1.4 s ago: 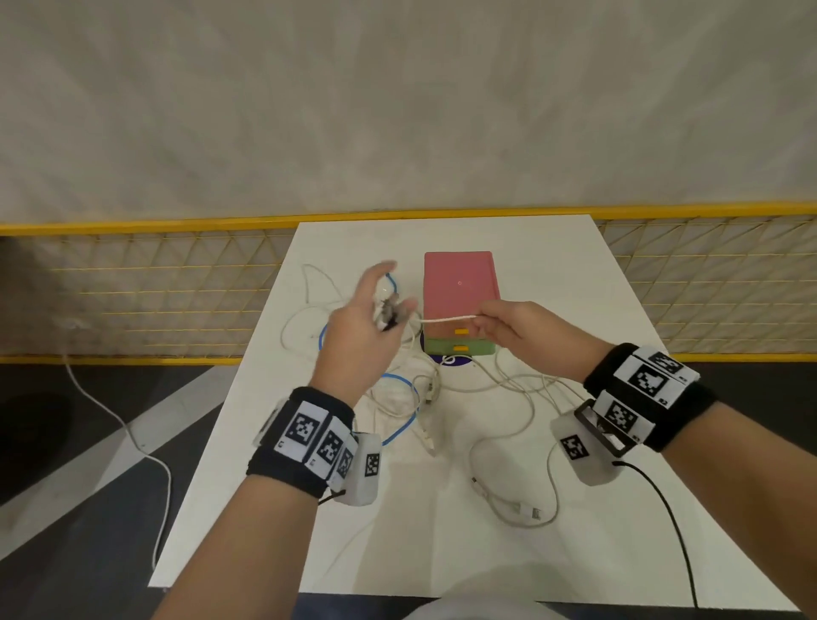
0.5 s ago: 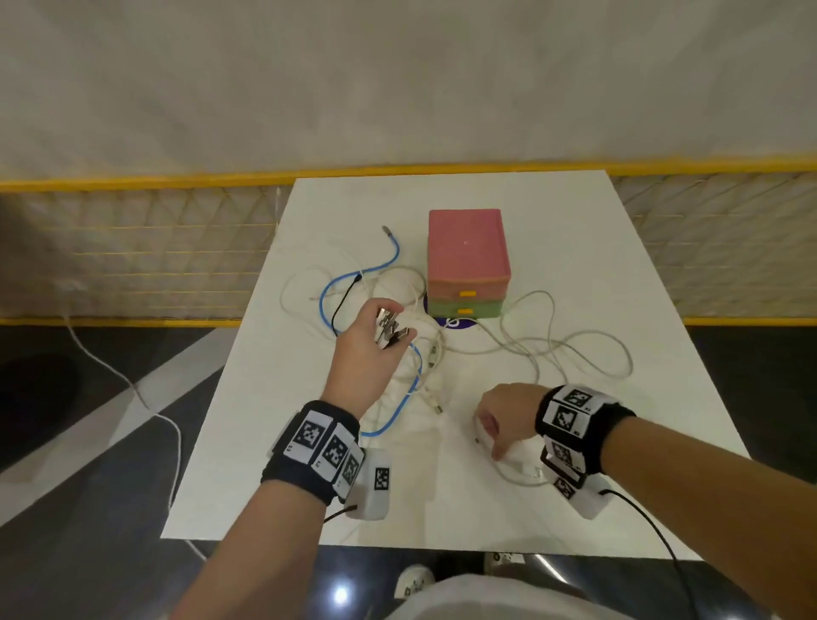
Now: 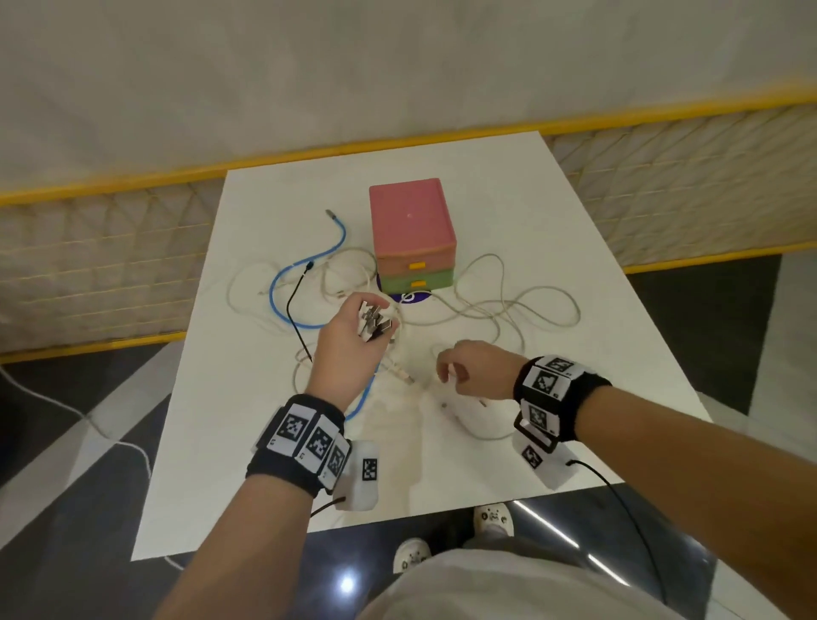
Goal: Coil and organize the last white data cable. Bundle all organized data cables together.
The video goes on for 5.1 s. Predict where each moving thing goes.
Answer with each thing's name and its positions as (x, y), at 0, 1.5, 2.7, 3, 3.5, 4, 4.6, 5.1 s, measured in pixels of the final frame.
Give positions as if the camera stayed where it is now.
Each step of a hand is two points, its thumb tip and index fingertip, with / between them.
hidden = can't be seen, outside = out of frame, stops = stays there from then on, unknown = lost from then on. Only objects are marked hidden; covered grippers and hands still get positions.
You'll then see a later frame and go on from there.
bundle of white, blue and black data cables: (373, 325) (416, 280) (397, 252) (334, 267) (337, 272) (334, 299) (401, 288) (374, 245)
white data cable: (472, 422) (559, 353) (491, 271) (452, 222) hidden hidden hidden hidden
white data cable: (530, 299) hidden hidden hidden hidden (500, 300) (529, 290) (476, 310)
left hand: (394, 322)/(386, 307) (469, 274)/(454, 273) (429, 225)/(407, 232) (337, 204)/(319, 225) (359, 244)/(330, 221) (359, 272)/(346, 286) (445, 303)/(431, 273) (404, 203)/(391, 219)
right hand: (464, 384)/(447, 381) (475, 247)/(474, 264) (455, 243)/(461, 262) (477, 252)/(483, 270) (398, 229)/(383, 224) (423, 373)/(414, 360) (433, 294)/(416, 289) (498, 306)/(493, 267)

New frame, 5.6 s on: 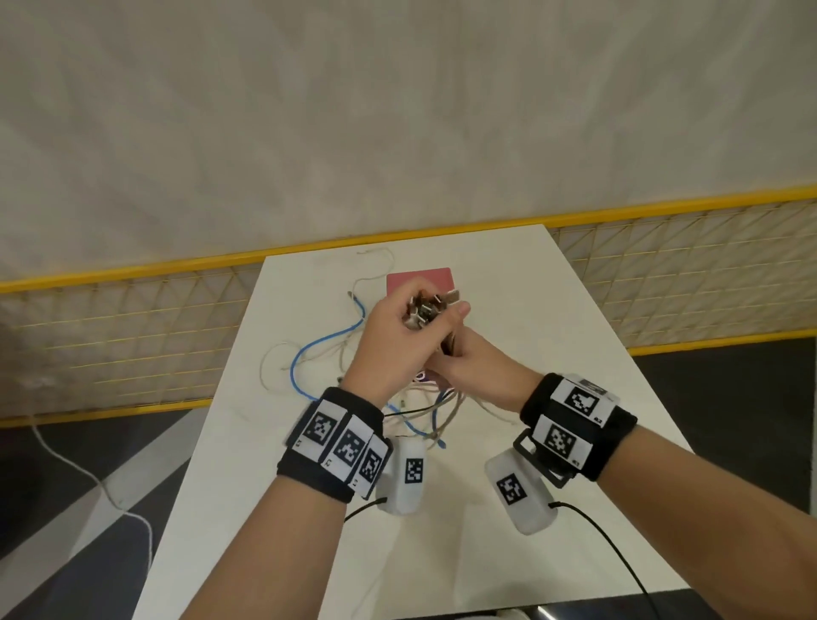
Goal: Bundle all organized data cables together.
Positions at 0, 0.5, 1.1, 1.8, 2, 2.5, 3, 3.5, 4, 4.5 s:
bundle of white, blue and black data cables: (428, 339) (435, 386) (430, 404) (443, 394) (443, 399) (444, 392) (436, 324) (457, 358) (417, 301) (459, 319)
left hand: (466, 303)/(448, 308) (481, 289)/(474, 319) (472, 306)/(454, 316) (459, 297)/(477, 283) (474, 302)/(481, 286) (468, 306)/(462, 309) (400, 268)/(399, 279) (448, 298)/(460, 301) (354, 264)/(372, 268) (442, 276)/(449, 265)
right hand: (414, 349)/(412, 355) (423, 335)/(420, 345) (406, 383)/(406, 359) (418, 374)/(421, 348) (418, 377)/(410, 335) (433, 374)/(468, 264) (450, 332)/(444, 344) (441, 339)/(455, 358) (458, 306)/(476, 328) (439, 325)/(452, 338)

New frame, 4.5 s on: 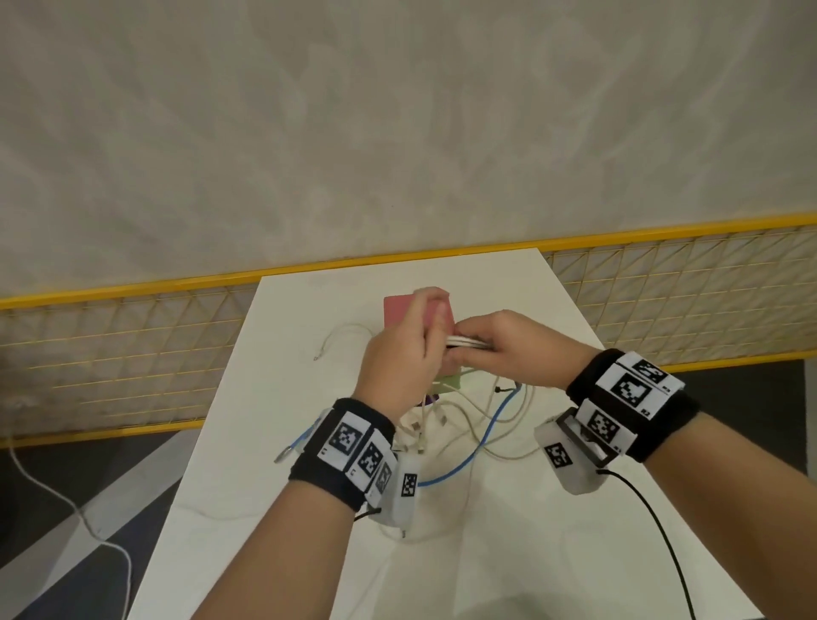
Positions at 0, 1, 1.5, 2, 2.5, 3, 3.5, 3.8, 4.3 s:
bundle of white, blue and black data cables: (460, 348) (443, 326) (495, 418) (462, 323) (447, 338) (419, 273) (441, 258) (432, 230) (462, 340)
left hand: (443, 305)/(450, 293) (408, 287)/(415, 283) (475, 306)/(480, 299) (423, 286)/(397, 343) (458, 341)/(449, 347) (393, 224)/(393, 262) (408, 205)/(406, 247) (375, 156)/(384, 201) (436, 243)/(425, 251)
right hand: (440, 354)/(453, 367) (463, 338)/(473, 350) (444, 346)/(447, 355) (491, 341)/(479, 325) (436, 350)/(424, 338) (479, 378)/(483, 382) (516, 426)/(523, 406) (520, 409)/(530, 396) (492, 278)/(481, 250)

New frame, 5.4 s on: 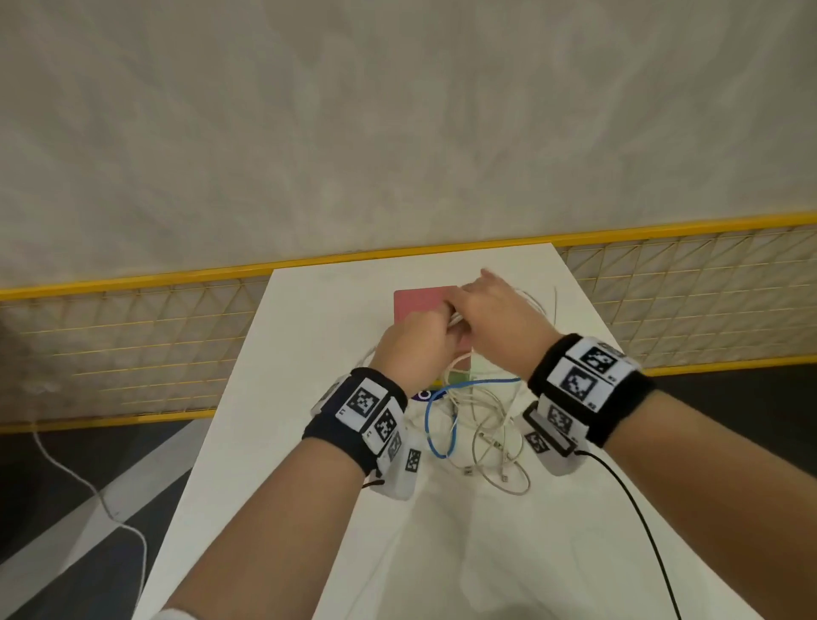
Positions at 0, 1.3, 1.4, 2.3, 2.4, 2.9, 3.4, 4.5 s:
bundle of white, blue and black data cables: (466, 396) (466, 367) (468, 382) (473, 373) (477, 380) (492, 412) (455, 358) (451, 318)
left hand: (462, 317)/(454, 320) (455, 354)/(444, 354) (466, 359)/(456, 352) (472, 284)/(473, 315) (479, 286)/(483, 325) (509, 314)/(485, 325) (428, 295)/(439, 319) (479, 294)/(469, 320)
right hand: (472, 321)/(446, 301) (469, 350)/(470, 342) (466, 352)/(460, 346) (444, 361)/(449, 374) (442, 359)/(445, 368) (451, 346)/(455, 349) (458, 349)/(472, 379) (461, 331)/(457, 354)

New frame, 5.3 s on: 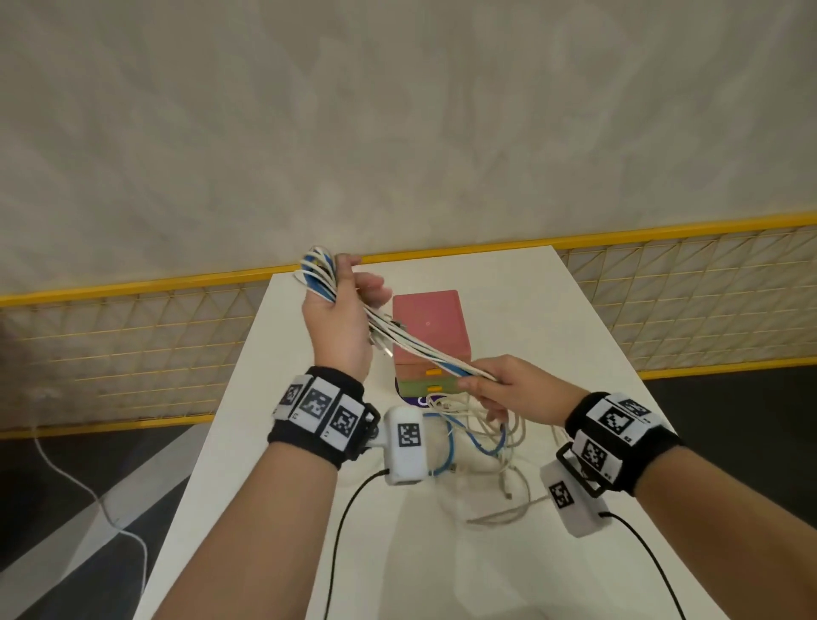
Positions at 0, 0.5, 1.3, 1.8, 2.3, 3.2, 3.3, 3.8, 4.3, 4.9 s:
bundle of white, blue and black data cables: (377, 322) (433, 353) (431, 340) (391, 326) (390, 343) (421, 351) (417, 355) (416, 346) (379, 325) (348, 318)
left hand: (340, 257)/(359, 264) (468, 370)/(447, 375) (475, 320)/(457, 343) (390, 273)/(394, 292) (419, 307)/(407, 317) (431, 330)/(430, 348) (431, 326)/(426, 352) (450, 314)/(433, 320) (393, 292)/(388, 301) (353, 292)/(334, 290)
right hand: (457, 380)/(460, 399) (440, 354)/(441, 354) (443, 363)/(440, 369) (459, 378)/(437, 356) (480, 354)/(463, 350) (457, 348)/(454, 355) (463, 355)/(466, 372) (433, 348)/(429, 356) (441, 381)/(448, 355) (491, 377)/(462, 350)

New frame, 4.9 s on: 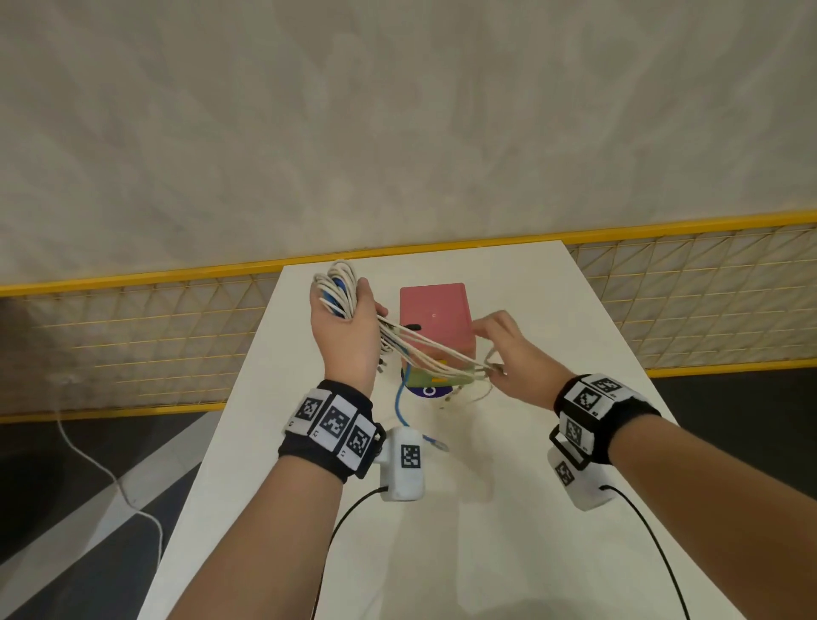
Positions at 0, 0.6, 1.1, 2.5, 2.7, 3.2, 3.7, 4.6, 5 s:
bundle of white, blue and black data cables: (355, 307) (330, 302) (357, 307) (414, 345) (415, 335) (419, 326) (375, 311) (405, 331) (445, 355)
left hand: (360, 281)/(342, 279) (333, 278)/(315, 274) (369, 279)/(349, 274) (428, 355)/(422, 349) (437, 331)/(424, 327) (445, 308)/(426, 303) (399, 288)/(374, 282) (426, 323)/(408, 307) (477, 365)/(457, 332)
right hand: (494, 367)/(466, 340) (503, 393)/(470, 357) (429, 398)/(411, 329) (443, 357)/(442, 346) (460, 344)/(455, 348) (424, 382)/(430, 312) (468, 391)/(463, 397) (460, 324)/(446, 328) (473, 299)/(432, 323)

